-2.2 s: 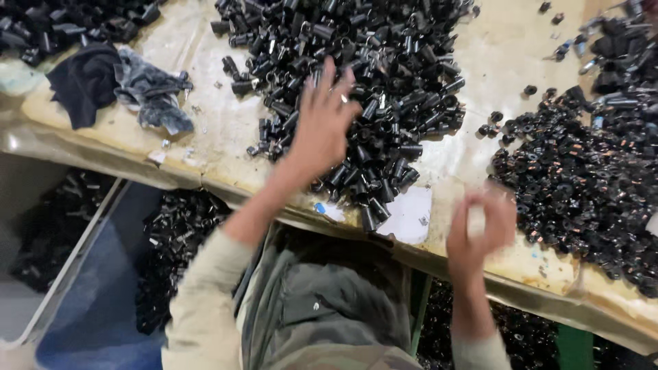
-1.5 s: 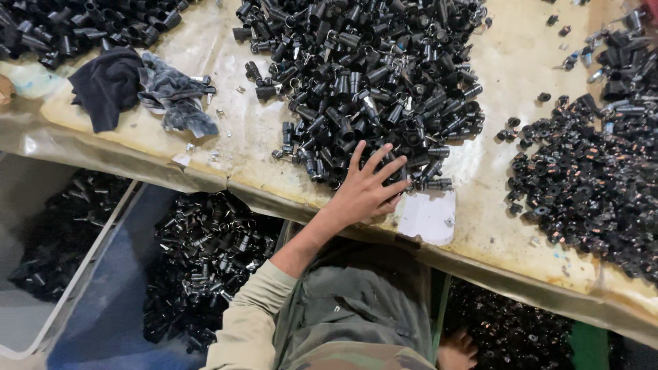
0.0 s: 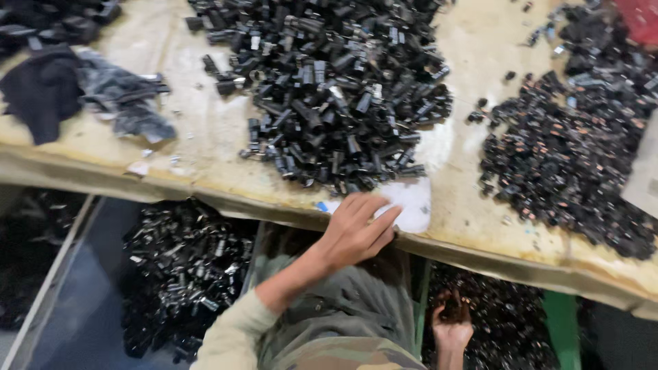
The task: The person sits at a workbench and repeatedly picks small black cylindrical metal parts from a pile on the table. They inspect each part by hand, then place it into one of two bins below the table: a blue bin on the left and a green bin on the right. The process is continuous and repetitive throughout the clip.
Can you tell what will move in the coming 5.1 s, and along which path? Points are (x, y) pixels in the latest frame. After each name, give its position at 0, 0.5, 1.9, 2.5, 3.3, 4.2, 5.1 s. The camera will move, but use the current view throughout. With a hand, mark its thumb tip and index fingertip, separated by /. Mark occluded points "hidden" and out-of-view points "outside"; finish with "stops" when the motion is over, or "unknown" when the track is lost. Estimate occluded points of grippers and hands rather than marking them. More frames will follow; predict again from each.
handful of small black caps with copper contacts: (451, 309) (429, 309) (390, 287) (383, 295) (388, 302) (393, 273) (378, 280)
black cylindrical lock barrel: (412, 171) hidden (352, 285) hidden hidden hidden hidden
black cylindrical lock barrel: hidden hidden hidden hidden (312, 144) (357, 273) hidden
left hand: (388, 223)/(396, 205) (413, 177)/(417, 171) (354, 295)/(358, 259) (264, 251)/(256, 238) (322, 151)/(311, 135) (360, 287)/(359, 248) (305, 265)/(305, 247)
right hand: (471, 288)/(459, 271) (447, 294)/(426, 280) (367, 286)/(366, 280) (390, 276)/(373, 268) (393, 278)/(375, 273) (372, 272)/(378, 270) (380, 267)/(369, 266)

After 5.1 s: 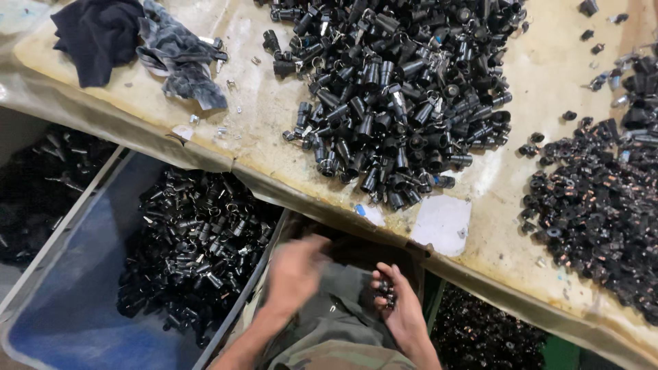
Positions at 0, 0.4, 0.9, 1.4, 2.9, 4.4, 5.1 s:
handful of small black caps with copper contacts: (387, 292) (372, 303) (384, 307) (396, 299) (389, 322) (391, 315) (391, 326)
black cylindrical lock barrel: hidden hidden (323, 129) (365, 281) hidden hidden hidden
black cylindrical lock barrel: hidden hidden hidden (310, 149) (313, 152) (354, 304) hidden
left hand: (322, 263)/(325, 245) (333, 154)/(311, 151) (334, 137)/(321, 121) (371, 290)/(387, 252) (315, 159)/(305, 143) (351, 318)/(362, 271) (282, 236)/(275, 224)
right hand: (392, 279)/(380, 275) (379, 290)/(365, 284) (395, 296)/(382, 289) (389, 296)/(391, 295) (391, 311)/(380, 300) (365, 309)/(363, 303) (381, 302)/(375, 290)

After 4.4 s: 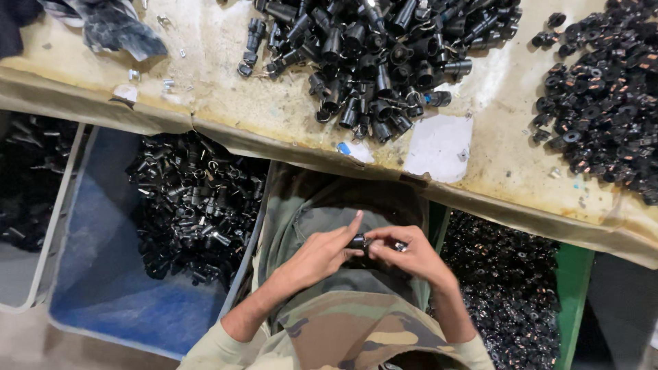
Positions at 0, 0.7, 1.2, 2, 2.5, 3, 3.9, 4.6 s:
handful of small black caps with copper contacts: (397, 247) (399, 256) (388, 244) (395, 247) (392, 247) (392, 240) (380, 231) (385, 240)
black cylindrical lock barrel: hidden hidden (341, 109) (337, 99) (365, 214) (363, 232) hidden hidden
left hand: (357, 256)/(361, 210) (270, 188)/(260, 178) (348, 115)/(332, 103) (342, 107)/(332, 82) (367, 215)/(380, 187) (360, 245)/(367, 203) (334, 99)/(310, 73) (371, 219)/(386, 196)
right hand: (370, 245)/(367, 239) (387, 235)/(381, 225) (397, 239)/(385, 227) (399, 230)/(382, 228) (382, 242)/(384, 240) (378, 235)/(378, 228) (375, 236)/(371, 220) (380, 239)/(381, 230)

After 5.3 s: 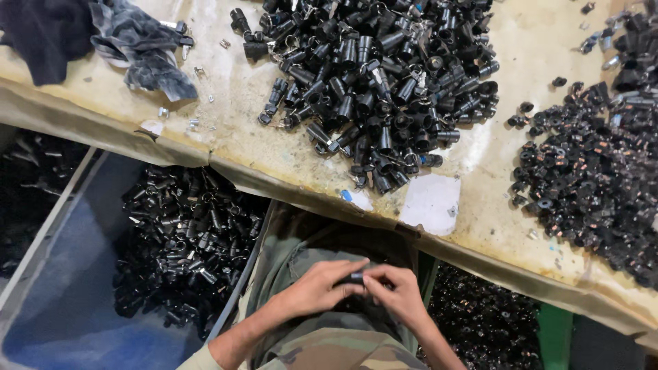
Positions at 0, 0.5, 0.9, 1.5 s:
handful of small black caps with copper contacts: (382, 283) (358, 290) (388, 290) (385, 283)
black cylindrical lock barrel: (318, 134) (318, 134) (311, 142) (358, 276)
left hand: (356, 287)/(363, 256) (289, 190)/(285, 171) (307, 150)/(310, 126) (367, 295)/(372, 262)
right hand: (363, 275)/(360, 272) (357, 296)/(350, 282) (386, 291)/(379, 273) (383, 281)/(385, 276)

